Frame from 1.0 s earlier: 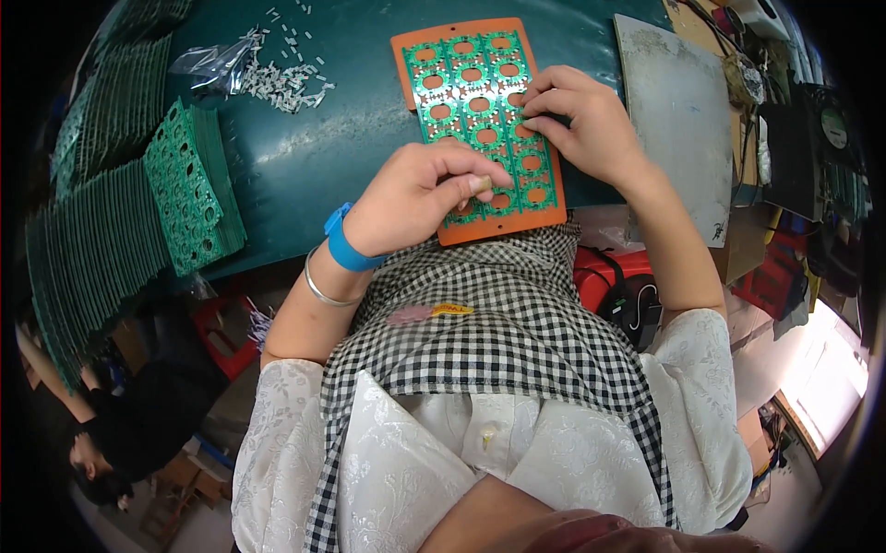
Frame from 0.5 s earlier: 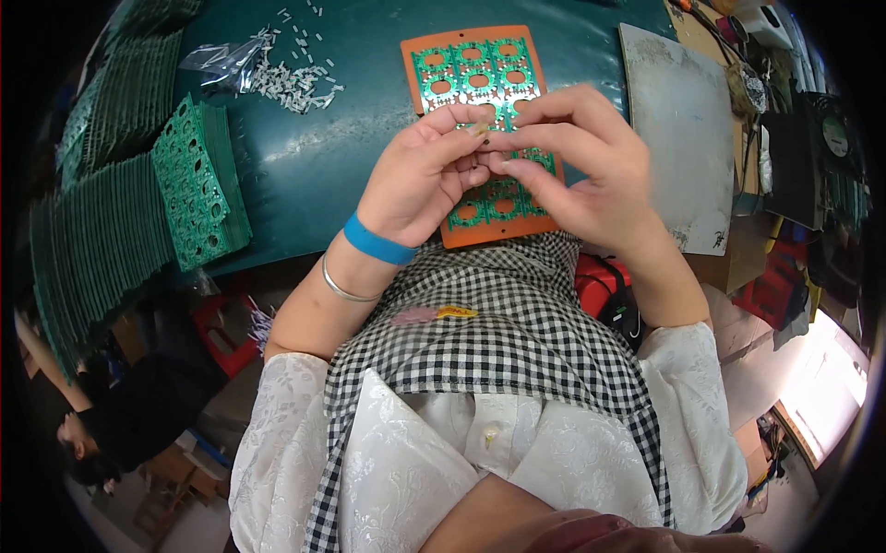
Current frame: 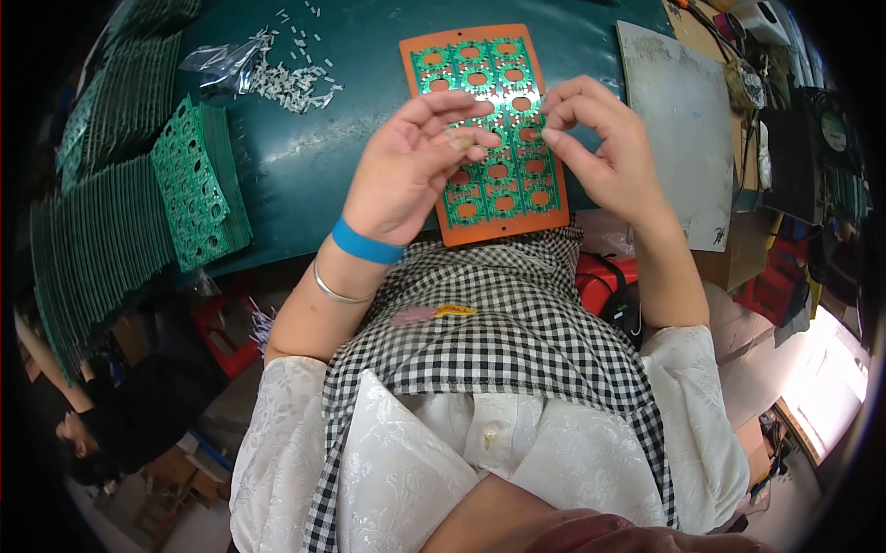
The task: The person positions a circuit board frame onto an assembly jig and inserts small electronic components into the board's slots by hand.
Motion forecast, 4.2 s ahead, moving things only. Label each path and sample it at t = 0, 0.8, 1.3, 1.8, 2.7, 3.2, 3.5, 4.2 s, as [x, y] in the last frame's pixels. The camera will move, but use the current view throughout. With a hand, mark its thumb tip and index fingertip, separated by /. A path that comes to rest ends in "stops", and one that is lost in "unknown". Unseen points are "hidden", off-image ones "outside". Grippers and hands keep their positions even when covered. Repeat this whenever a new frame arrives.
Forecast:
small white electronic component: [543, 126] [543, 147] [531, 144] hidden hidden hidden hidden hidden
small white electronic component: hidden hidden hidden hidden [534, 163] [548, 178] [548, 180] [536, 186]
left hand: [465, 131]/[471, 102] [458, 133]/[476, 119] [468, 154]/[474, 141] [470, 159]/[471, 142] [462, 130]/[467, 113] [332, 76]/[327, 76] [329, 72]/[324, 73] [335, 77]/[333, 73]
right hand: [554, 135]/[563, 128] [554, 153]/[562, 149] [544, 149]/[546, 142] [547, 149]/[550, 142] [554, 163]/[557, 154] [560, 182]/[565, 175] [560, 181]/[563, 176] [550, 188]/[553, 182]

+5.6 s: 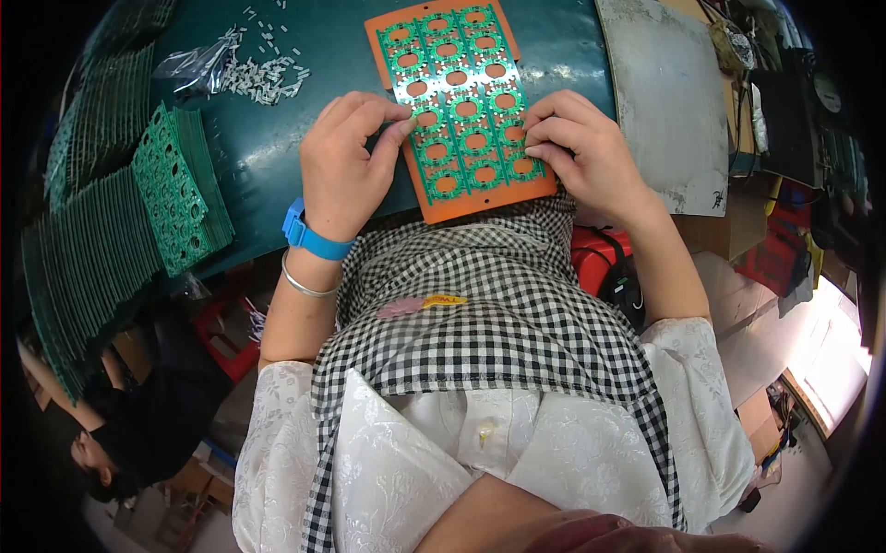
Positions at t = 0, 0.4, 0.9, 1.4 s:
right hand: [535, 148]/[539, 140] [533, 150]/[539, 143] [682, 96]/[693, 82] [737, 147]/[734, 129]

